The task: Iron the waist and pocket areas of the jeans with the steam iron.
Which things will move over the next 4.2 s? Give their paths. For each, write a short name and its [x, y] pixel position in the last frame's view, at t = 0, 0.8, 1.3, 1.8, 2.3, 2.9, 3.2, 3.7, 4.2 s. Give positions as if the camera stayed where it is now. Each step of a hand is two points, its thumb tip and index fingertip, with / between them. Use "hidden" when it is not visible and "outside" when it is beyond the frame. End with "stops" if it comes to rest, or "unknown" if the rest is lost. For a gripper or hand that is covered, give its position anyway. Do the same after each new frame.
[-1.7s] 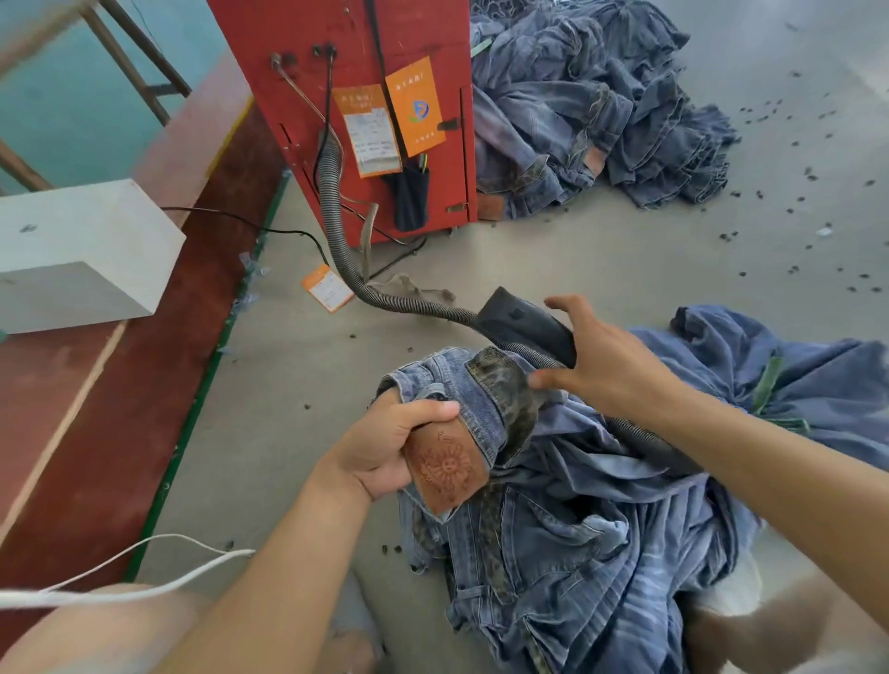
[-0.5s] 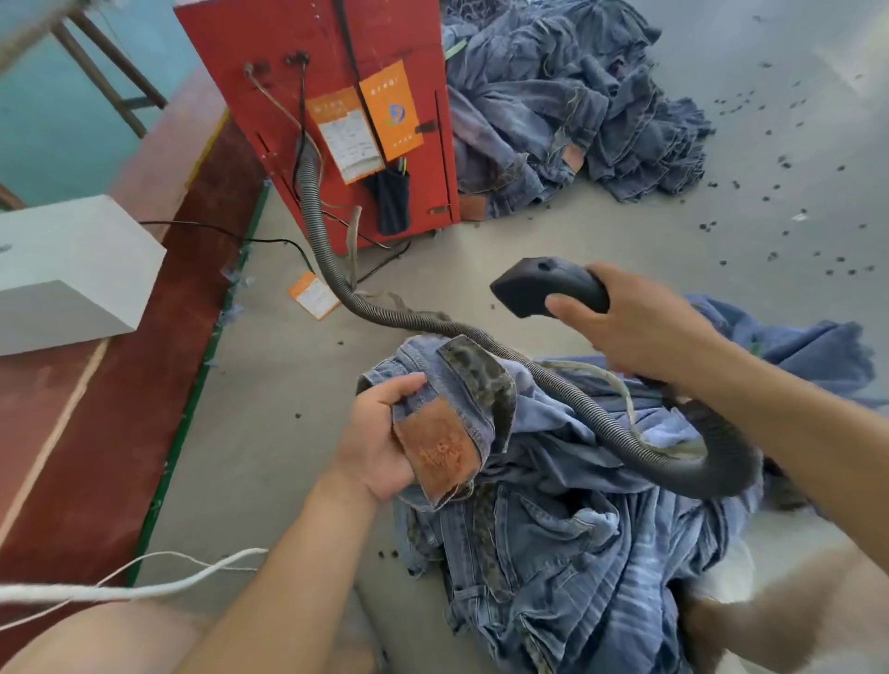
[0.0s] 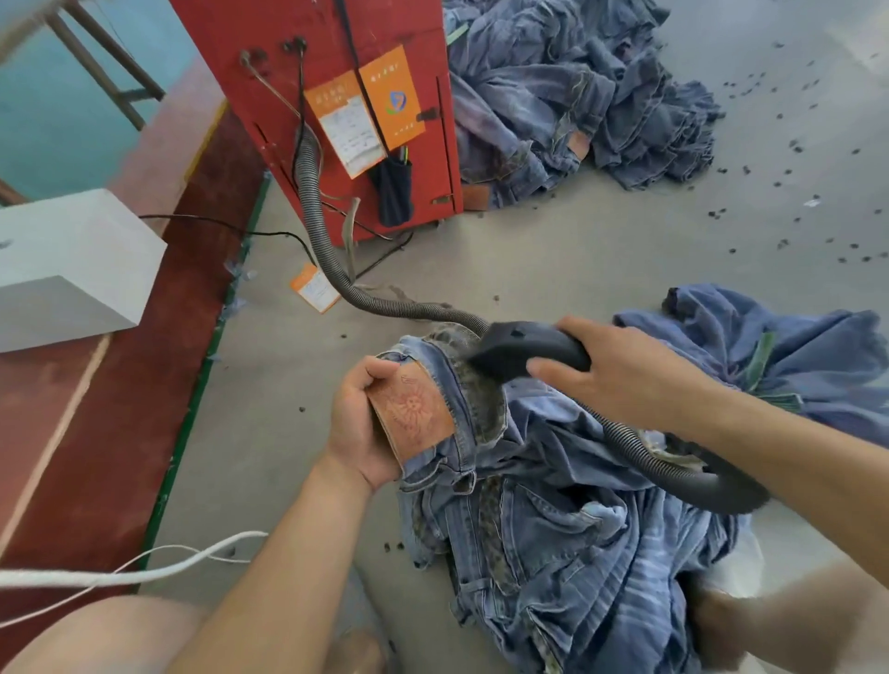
black handheld steam iron with hose: [531, 349] [531, 355] [507, 335] [558, 303] [521, 327] [531, 349] [518, 372] [538, 332] [527, 319]
blue jeans with leather patch: [486, 417] [486, 426] [484, 424] [486, 418] [485, 417] [485, 423] [502, 432] [491, 436] [477, 424]
left hand: [403, 367]/[421, 367] [402, 370]/[432, 363] [386, 340]/[435, 348] [424, 384]/[428, 378] [431, 396]/[455, 387] [465, 425]/[470, 397] [475, 421]/[478, 395] [472, 385]/[496, 380] [430, 355]/[477, 367]
right hand: [530, 359]/[545, 351] [536, 352]/[551, 363] [509, 351]/[525, 351] [556, 323]/[577, 323] [518, 369]/[496, 348] [535, 364]/[550, 360] [522, 384]/[533, 375] [491, 403]/[517, 373] [493, 407]/[519, 373]

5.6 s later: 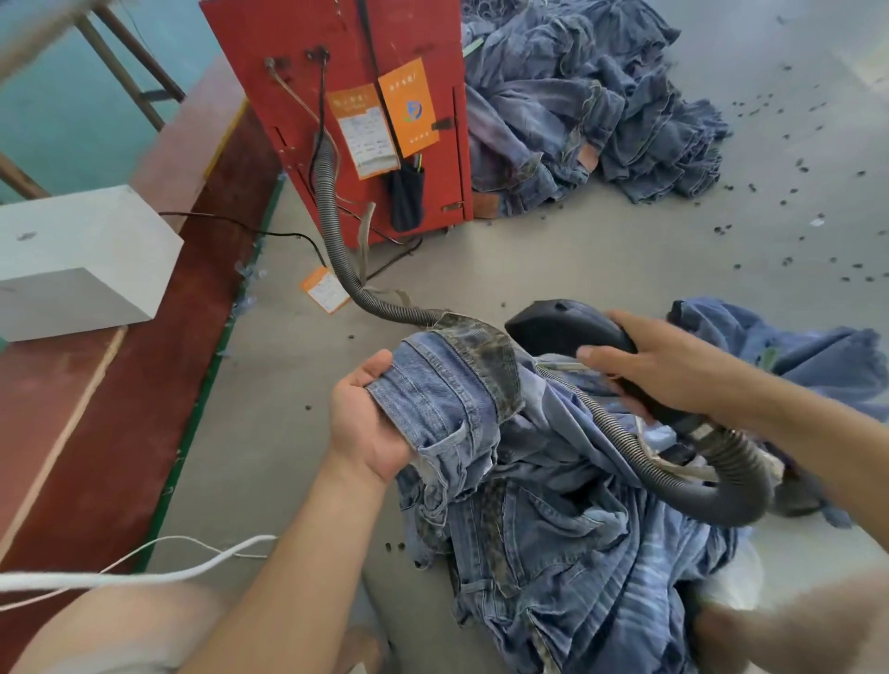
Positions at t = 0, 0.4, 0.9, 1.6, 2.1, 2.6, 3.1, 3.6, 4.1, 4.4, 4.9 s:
black handheld steam iron with hose: [572, 329] [558, 323] [548, 346] [551, 343] [501, 350] [594, 372] [563, 389] [535, 395] [553, 358] [546, 355] [538, 405]
blue jeans with leather patch: [493, 410] [503, 415] [510, 429] [495, 423] [484, 455] [497, 423] [487, 431] [503, 446] [514, 434] [514, 437] [519, 452]
left hand: [403, 356]/[445, 342] [442, 409]/[472, 374] [454, 435]/[488, 401] [444, 405]/[480, 388] [490, 383]/[498, 382] [432, 386]/[453, 372] [424, 373]/[453, 362] [442, 394]/[465, 380] [438, 399]/[464, 379] [447, 409]/[471, 385] [452, 413]/[474, 395]
right hand: [576, 353]/[594, 359] [567, 346]/[585, 355] [561, 364]/[594, 382] [546, 396]/[560, 360] [500, 403]/[509, 336] [608, 402]/[602, 364] [577, 408]/[556, 369] [555, 415]/[531, 376] [570, 375]/[548, 343] [566, 378]/[545, 342] [562, 414]/[533, 377]

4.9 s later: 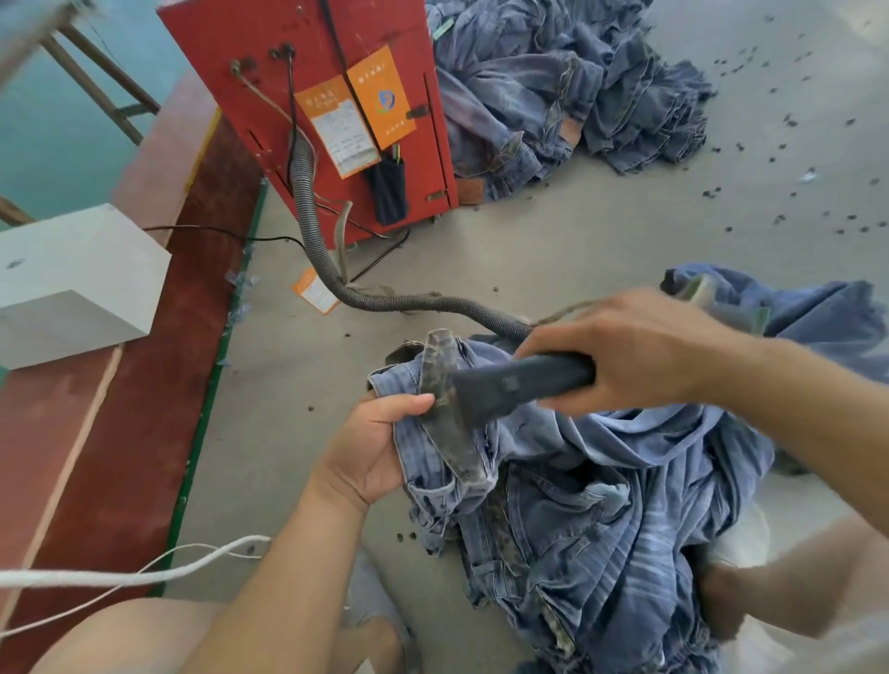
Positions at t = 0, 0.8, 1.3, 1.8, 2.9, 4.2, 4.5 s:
black handheld steam iron with hose: [522, 385] [513, 347] [497, 333] [489, 356] [492, 365] [533, 335] [487, 338]
blue jeans with leather patch: [511, 434] [512, 430] [472, 413] [445, 422] [486, 432] [478, 400] [491, 412]
left hand: [440, 401]/[463, 381] [429, 426]/[457, 405] [354, 374]/[389, 360] [367, 392]/[399, 371] [426, 418]/[454, 389] [403, 374]/[420, 328] [435, 401]/[451, 326]
right hand: [545, 392]/[517, 358] [529, 365]/[528, 345] [512, 353]/[512, 332] [507, 378]/[494, 348] [509, 382]/[512, 365] [541, 367]/[543, 336] [496, 365]/[510, 343]

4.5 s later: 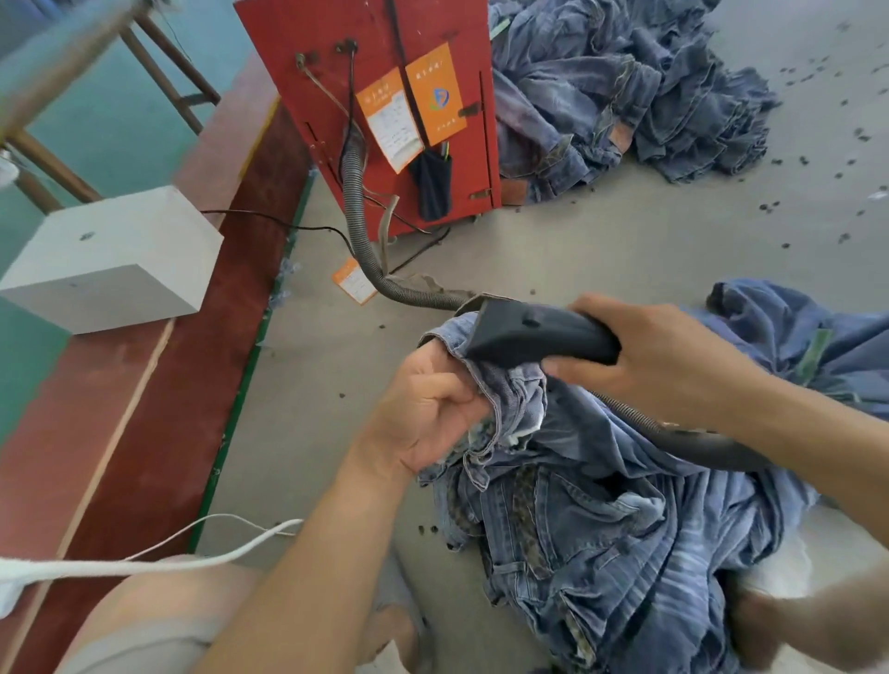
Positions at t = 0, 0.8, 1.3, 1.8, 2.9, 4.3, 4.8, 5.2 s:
black handheld steam iron with hose: [539, 335] [590, 314] [591, 345] [551, 366] [570, 339] [584, 281] [653, 221] [580, 233]
blue jeans with leather patch: [535, 410] [541, 413] [561, 428] [581, 447] [567, 432] [547, 395] [543, 385] [557, 398]
left hand: [479, 394]/[499, 322] [510, 386]/[516, 400] [525, 452]/[516, 445] [513, 464]/[531, 434] [489, 432]/[506, 410] [492, 352]/[509, 325] [471, 319]/[486, 310] [497, 344]/[529, 335]
right hand: [547, 363]/[562, 342] [597, 343]/[595, 317] [600, 373]/[592, 340] [558, 389]/[571, 377] [578, 362]/[587, 356] [581, 314]/[608, 308] [648, 247]/[656, 241] [578, 268]/[605, 262]

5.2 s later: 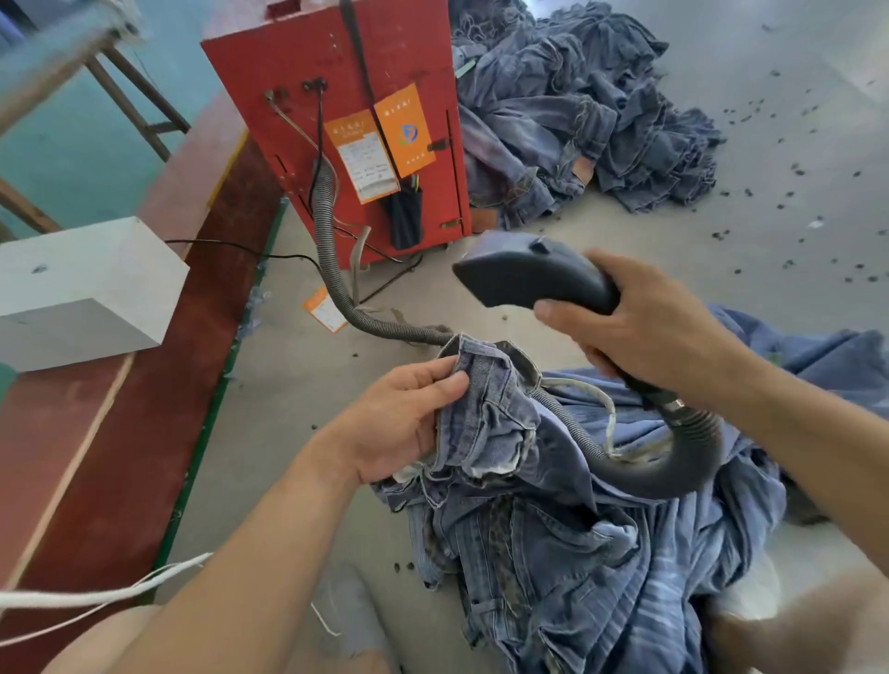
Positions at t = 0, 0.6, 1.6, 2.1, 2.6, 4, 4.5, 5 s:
black handheld steam iron with hose: [539, 274] [548, 326] [545, 302] [531, 368] [516, 351] [546, 313] [570, 279] [607, 268]
blue jeans with leather patch: [525, 434] [500, 416] [509, 412] [509, 432] [514, 426] [549, 430] [552, 416] [524, 414]
left hand: [465, 380]/[496, 370] [424, 369]/[443, 348] [424, 351]/[453, 330] [424, 351]/[453, 332] [425, 354]/[454, 338] [487, 344]/[521, 310] [542, 364]/[527, 332] [486, 343]/[484, 341]
right hand: [539, 308]/[564, 302] [555, 361]/[573, 343] [544, 328]/[565, 316] [538, 393]/[558, 380] [518, 377]/[539, 369] [513, 374]/[558, 360] [551, 354]/[566, 347] [598, 308]/[626, 286]

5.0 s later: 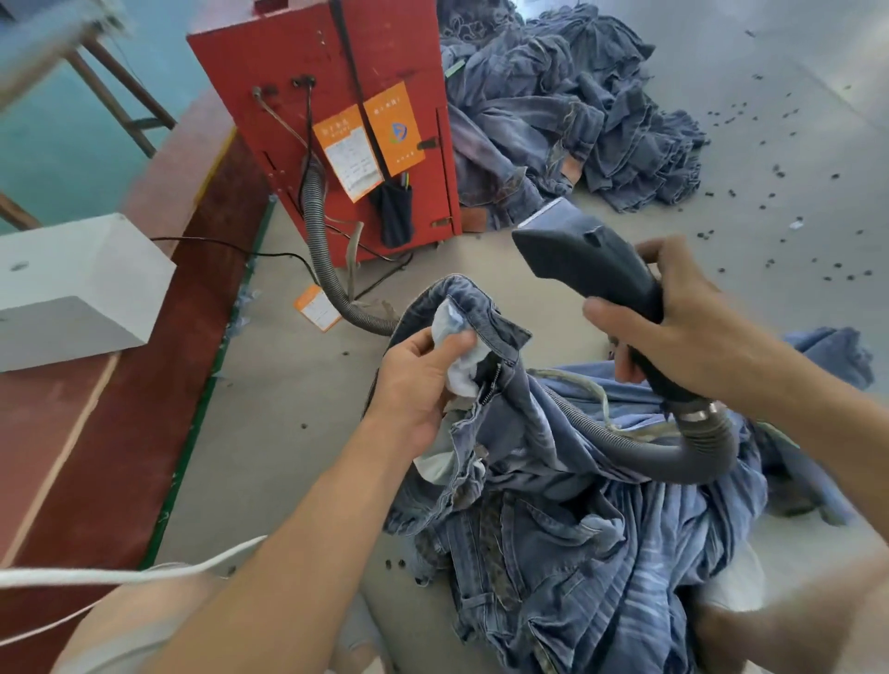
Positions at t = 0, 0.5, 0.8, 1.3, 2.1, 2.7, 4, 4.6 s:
black handheld steam iron with hose: [594, 264] [577, 284] [574, 324] [536, 398] [548, 295] [510, 400] [495, 289] [574, 369]
blue jeans with leather patch: [514, 410] [510, 409] [501, 425] [484, 427] [482, 425] [470, 445] [504, 423] [487, 424]
left hand: [476, 340]/[475, 338] [454, 343]/[471, 346] [465, 351]/[420, 357] [407, 424]/[420, 375] [401, 396]/[420, 380] [383, 344]/[436, 369] [423, 399]/[427, 398] [425, 380]/[458, 381]
right hand: [586, 304]/[614, 282] [583, 308]/[601, 313] [582, 347]/[600, 337] [551, 411]/[555, 389] [552, 326]/[567, 303] [530, 417]/[518, 390] [506, 338]/[539, 308] [588, 390]/[606, 371]

